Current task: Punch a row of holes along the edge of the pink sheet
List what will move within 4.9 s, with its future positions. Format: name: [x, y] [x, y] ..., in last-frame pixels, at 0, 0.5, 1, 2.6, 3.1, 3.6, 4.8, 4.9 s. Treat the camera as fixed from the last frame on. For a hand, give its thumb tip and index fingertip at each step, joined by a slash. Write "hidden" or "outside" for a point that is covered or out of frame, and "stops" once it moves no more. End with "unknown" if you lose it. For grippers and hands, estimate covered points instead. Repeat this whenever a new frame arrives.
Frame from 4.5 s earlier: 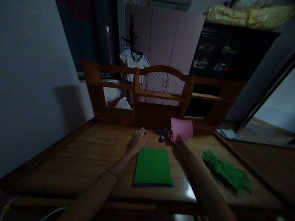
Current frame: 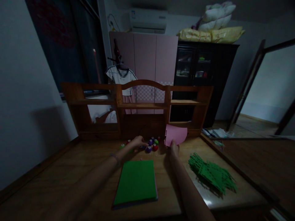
pink paper sheet: [176, 135] [175, 134] hidden hidden [155, 135] stops
purple craft hole punch: [151, 142] [151, 142] [153, 140] [140, 148] [139, 147] [140, 147] [143, 145] [143, 145]
left hand: [147, 145]/[144, 143] [154, 139]/[150, 140] [154, 140]/[153, 138] [136, 140]/[136, 147] [136, 141]/[138, 144] [142, 148]/[143, 145] stops

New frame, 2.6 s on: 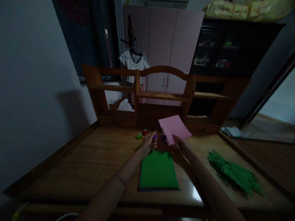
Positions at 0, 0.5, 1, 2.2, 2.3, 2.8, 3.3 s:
left hand: [156, 131]/[155, 138] [156, 132]/[156, 134] [162, 139]/[161, 136] [163, 141]/[161, 135] [163, 141]/[161, 135] [162, 139]/[159, 135] [160, 136]/[156, 133]

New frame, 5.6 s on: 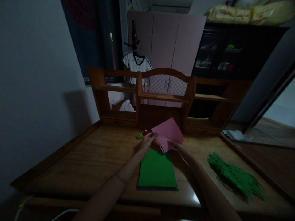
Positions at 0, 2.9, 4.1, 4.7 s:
left hand: [157, 134]/[157, 134] [156, 133]/[157, 134] [152, 131]/[153, 132] [151, 130]/[152, 130]

